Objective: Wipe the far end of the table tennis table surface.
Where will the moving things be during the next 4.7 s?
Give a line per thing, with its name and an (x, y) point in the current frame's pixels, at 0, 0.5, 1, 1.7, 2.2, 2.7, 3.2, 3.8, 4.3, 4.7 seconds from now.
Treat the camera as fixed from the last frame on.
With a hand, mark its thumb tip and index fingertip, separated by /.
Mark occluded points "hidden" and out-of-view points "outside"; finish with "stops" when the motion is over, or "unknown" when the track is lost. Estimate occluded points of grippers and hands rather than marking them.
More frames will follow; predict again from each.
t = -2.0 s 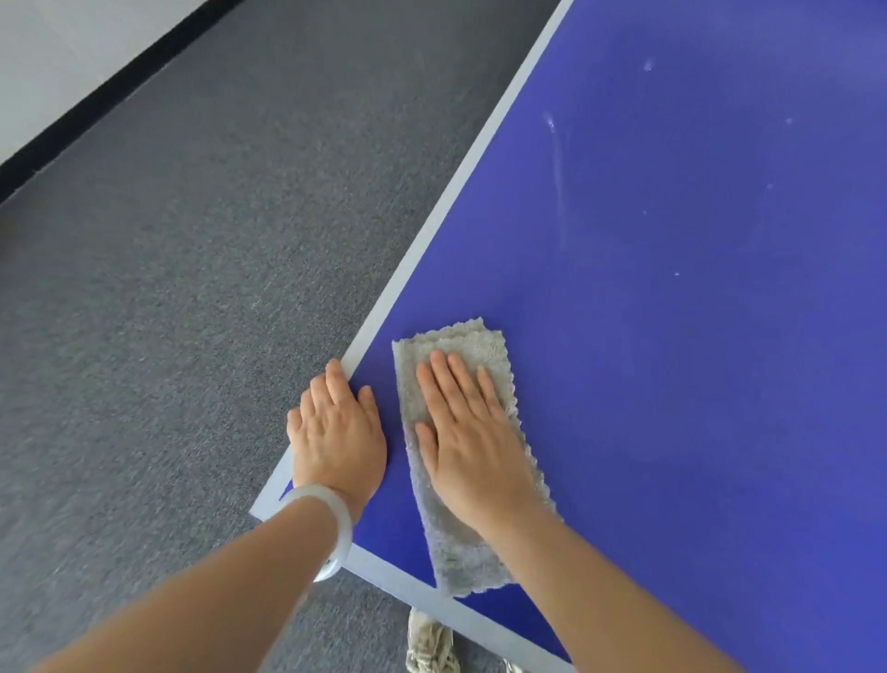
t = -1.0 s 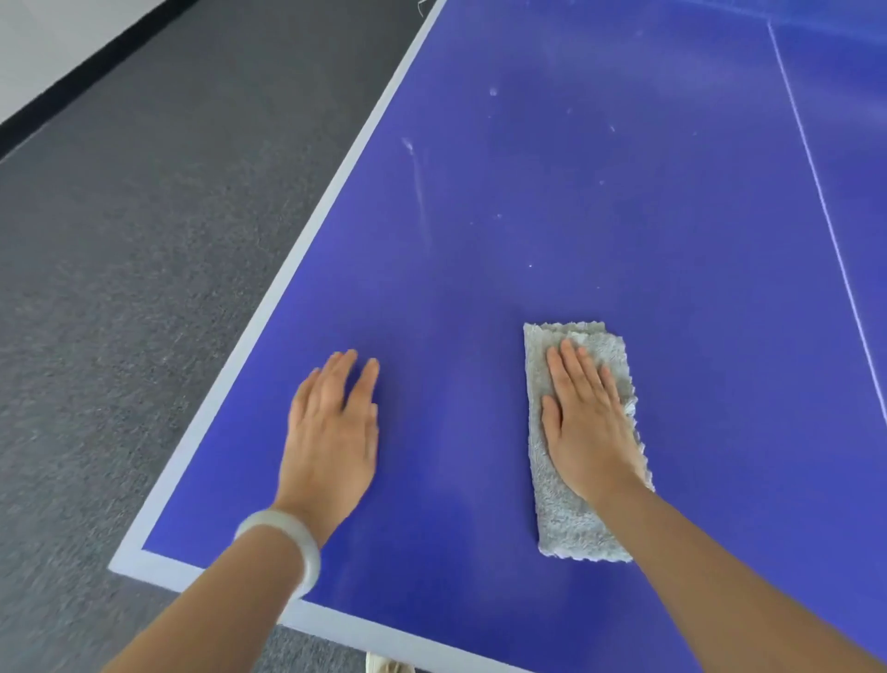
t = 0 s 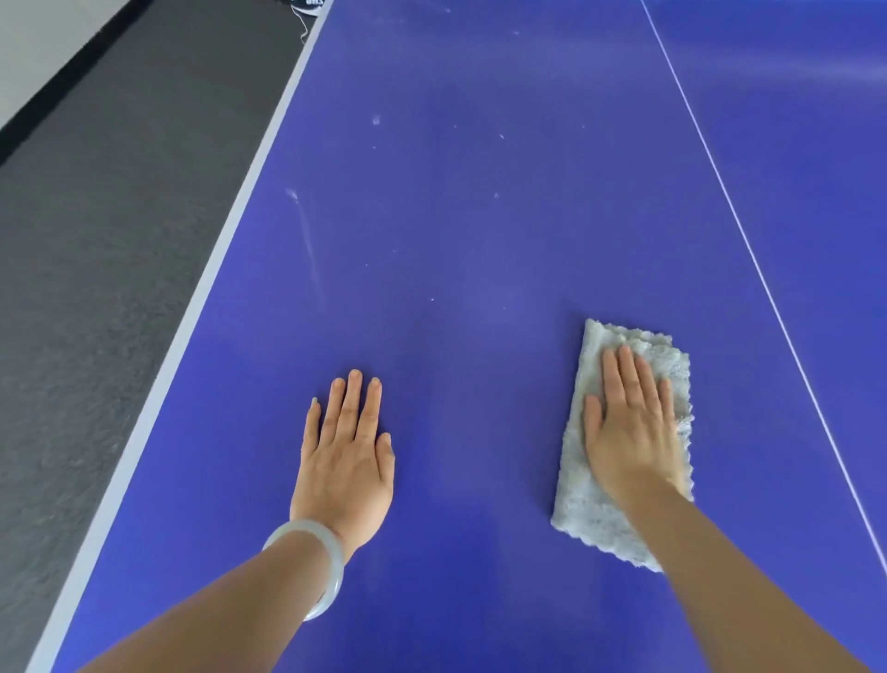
grey cleaning cloth: (628, 441) (667, 520) (656, 516) (734, 443) (698, 389) (585, 345) (558, 301) (564, 348) (516, 321) (579, 311)
left hand: (379, 434)/(369, 381) (381, 434)/(367, 383) (380, 436)/(365, 385) (519, 400)/(518, 357) (518, 399)/(518, 356) (517, 401)/(518, 358) (519, 402)/(515, 358) (515, 396)/(512, 369) (354, 351)/(338, 319) (354, 353)/(339, 321)
right hand: (603, 395)/(626, 352) (636, 469)/(646, 418) (623, 471)/(632, 415) (701, 399)/(701, 354) (659, 356)/(661, 309) (552, 329)/(538, 289) (529, 273)/(527, 236) (528, 326)/(536, 282) (487, 292)/(518, 254) (555, 281)/(571, 249)

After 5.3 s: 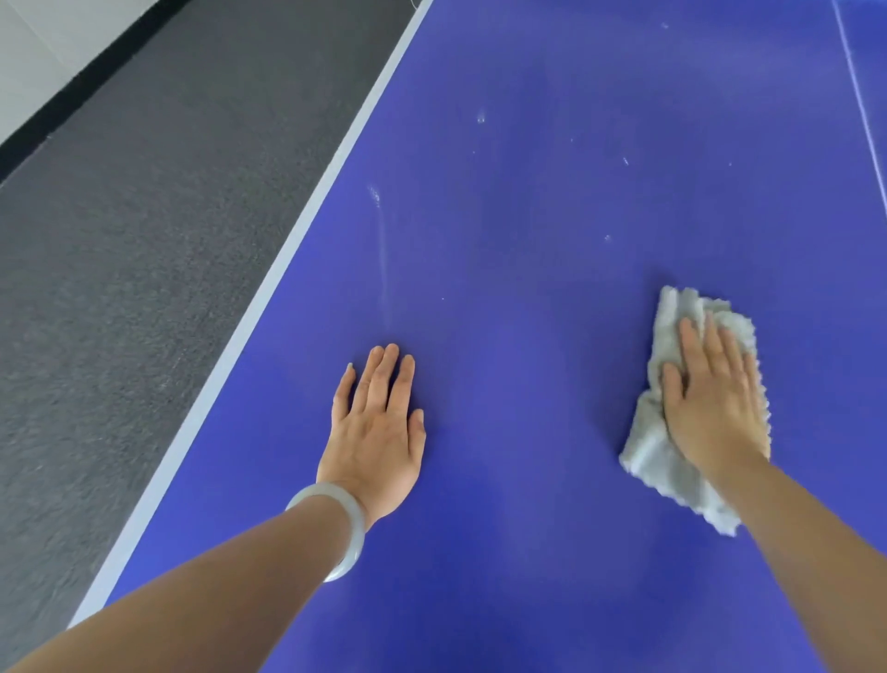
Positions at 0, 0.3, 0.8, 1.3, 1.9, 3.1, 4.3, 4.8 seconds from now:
grey cleaning cloth: (701, 405) (530, 433) (525, 405) (514, 468) (487, 477) (478, 579) outside (167, 553)
left hand: (413, 407)/(402, 360) (412, 409)/(402, 361) (411, 408)/(403, 356) (247, 446)/(263, 401) (247, 451)/(262, 395) (251, 446)/(257, 390) (161, 465)/(194, 425) (171, 466)/(204, 427)
right hand: (677, 362)/(692, 323) (499, 398)/(511, 344) (506, 363)/(535, 318) (490, 424)/(510, 374) (452, 437)/(471, 385) (445, 532)/(475, 468) outside/(166, 605) (154, 504)/(197, 444)

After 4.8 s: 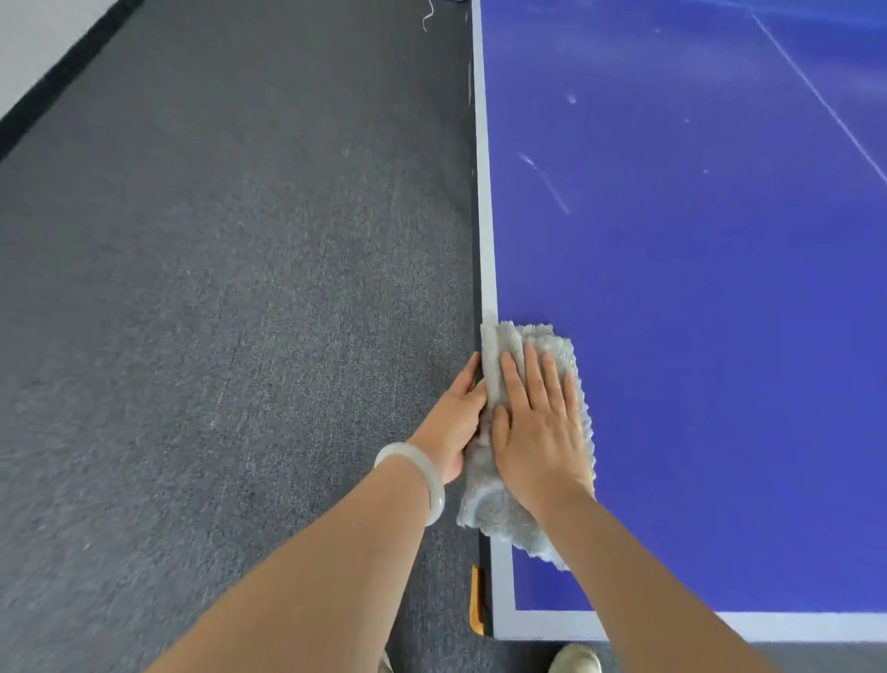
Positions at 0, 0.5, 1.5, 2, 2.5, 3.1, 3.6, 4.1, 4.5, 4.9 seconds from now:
grey cleaning cloth: (529, 441) (531, 378) (522, 245) (535, 238) (522, 230) (532, 191) (536, 162) (600, 182) stops
left hand: (499, 375)/(490, 350) (474, 359)/(466, 331) (546, 225)/(552, 192) (555, 227)/(575, 205) (555, 223)/(568, 192) (560, 183)/(577, 158) (562, 155)/(577, 135) (622, 180)/(651, 172) (621, 185)/(651, 177) (619, 185)/(647, 179)
right hand: (505, 405)/(513, 354) (501, 338)/(524, 296) (659, 287)/(690, 278) (663, 289)/(685, 283) (663, 263)/(707, 262) (662, 267)/(706, 264) (663, 263)/(708, 259) (665, 250)/(707, 259) (666, 263)/(694, 273) (753, 263)/(801, 278)

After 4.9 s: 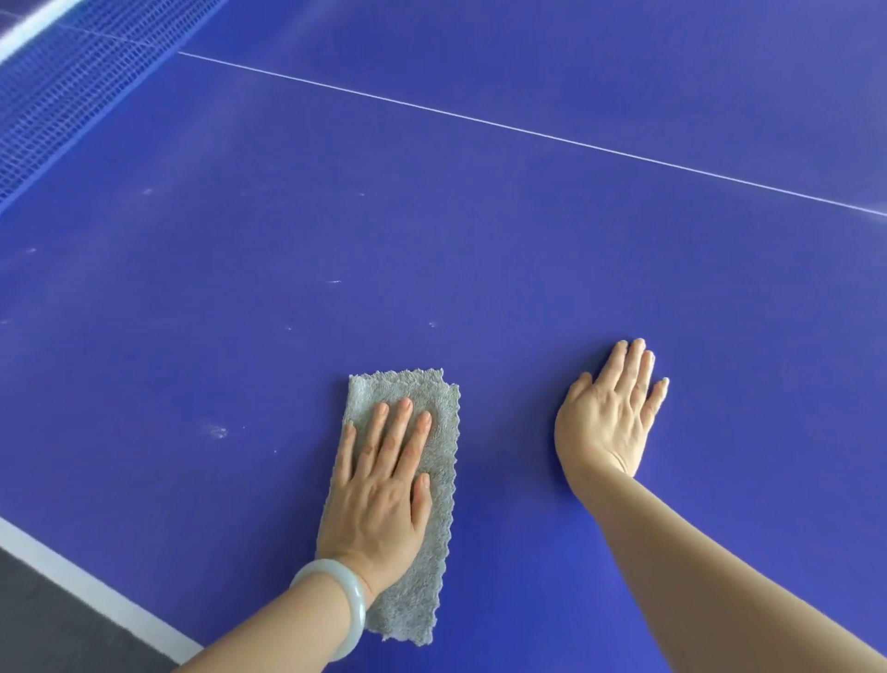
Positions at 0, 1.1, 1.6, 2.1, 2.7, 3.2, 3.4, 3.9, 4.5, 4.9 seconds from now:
grey cleaning cloth: (395, 502) (465, 358) (420, 407) (438, 393) (461, 233) (509, 185) (471, 207) (422, 294) (443, 321) (353, 295)
left hand: (415, 474)/(416, 418) (491, 341)/(512, 298) (455, 401)/(466, 349) (447, 414)/(459, 366) (483, 211)/(482, 176) (536, 163)/(544, 133) (496, 184)/(490, 151) (445, 277)/(439, 240) (471, 300)/(469, 256) (373, 279)/(363, 240)
right hand: (596, 380)/(634, 344) (588, 374)/(627, 345) (588, 379)/(628, 350) (602, 244)/(640, 224) (595, 241)/(641, 223) (595, 241)/(631, 215) (594, 240)/(631, 215) (595, 242)/(630, 218) (520, 349)/(550, 312) (506, 344)/(548, 312)

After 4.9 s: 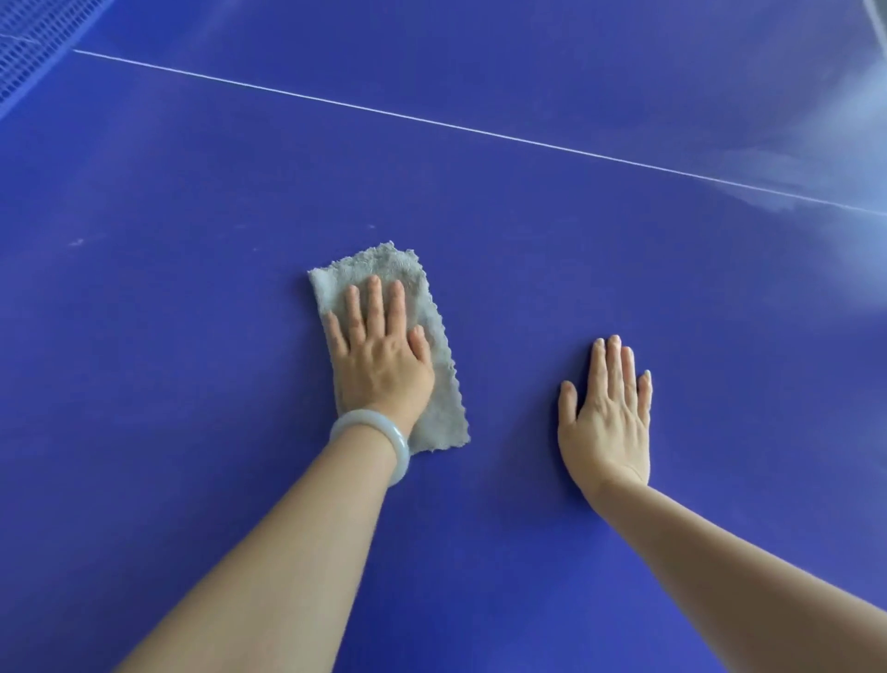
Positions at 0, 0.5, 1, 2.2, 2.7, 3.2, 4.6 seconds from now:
grey cleaning cloth: (389, 350) (349, 389) (399, 530) outside outside outside (130, 617)
left hand: (412, 328)/(391, 283) (373, 370)/(371, 322) (422, 518)/(429, 453) outside/(415, 632) outside/(505, 634) (419, 656)/(409, 579) (170, 601)/(156, 525)
right hand: (574, 383)/(609, 343) (577, 383)/(606, 342) (577, 384)/(606, 343) (527, 598)/(550, 534) (537, 603)/(550, 536) (516, 599)/(549, 531) (364, 556)/(408, 503)

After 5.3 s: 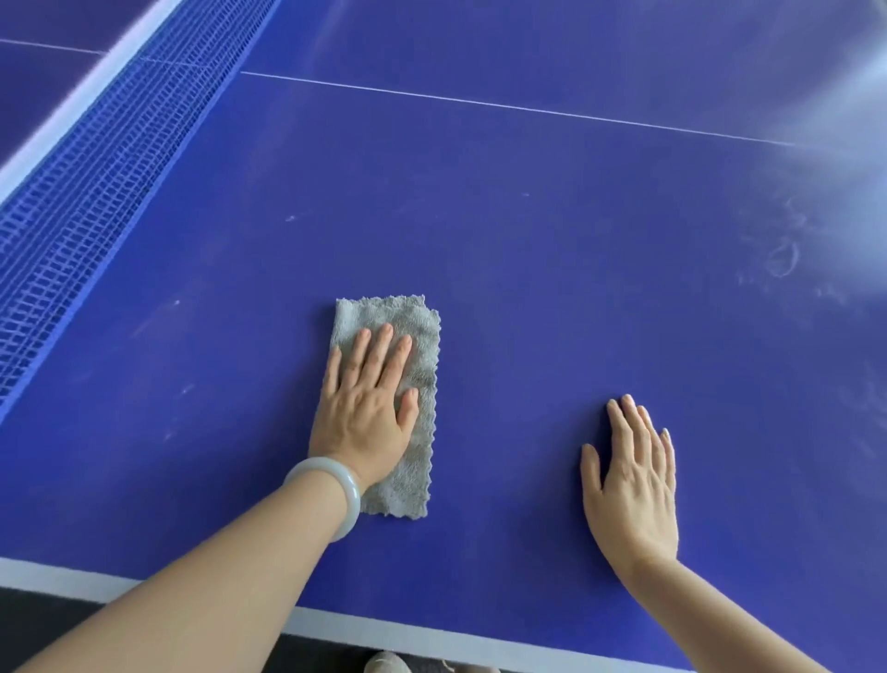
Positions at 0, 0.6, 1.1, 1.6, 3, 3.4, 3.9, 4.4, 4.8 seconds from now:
grey cleaning cloth: (380, 405) (448, 412) (346, 310) (451, 256) (466, 184) (552, 195) (424, 183) (475, 294) (464, 283)
left hand: (406, 387)/(399, 341) (476, 398)/(471, 347) (366, 290)/(343, 260) (470, 240)/(472, 210) (486, 169)/(483, 141) (578, 188)/(589, 157) (444, 168)/(433, 144) (504, 285)/(496, 248) (483, 266)/(482, 227)
right hand: (595, 450)/(617, 406) (583, 282)/(604, 259) (576, 284)/(603, 258) (578, 284)/(606, 256) (598, 202)/(629, 183) (598, 196)/(630, 181) (597, 203)/(629, 184) (592, 206)/(620, 189) (522, 230)/(533, 206)

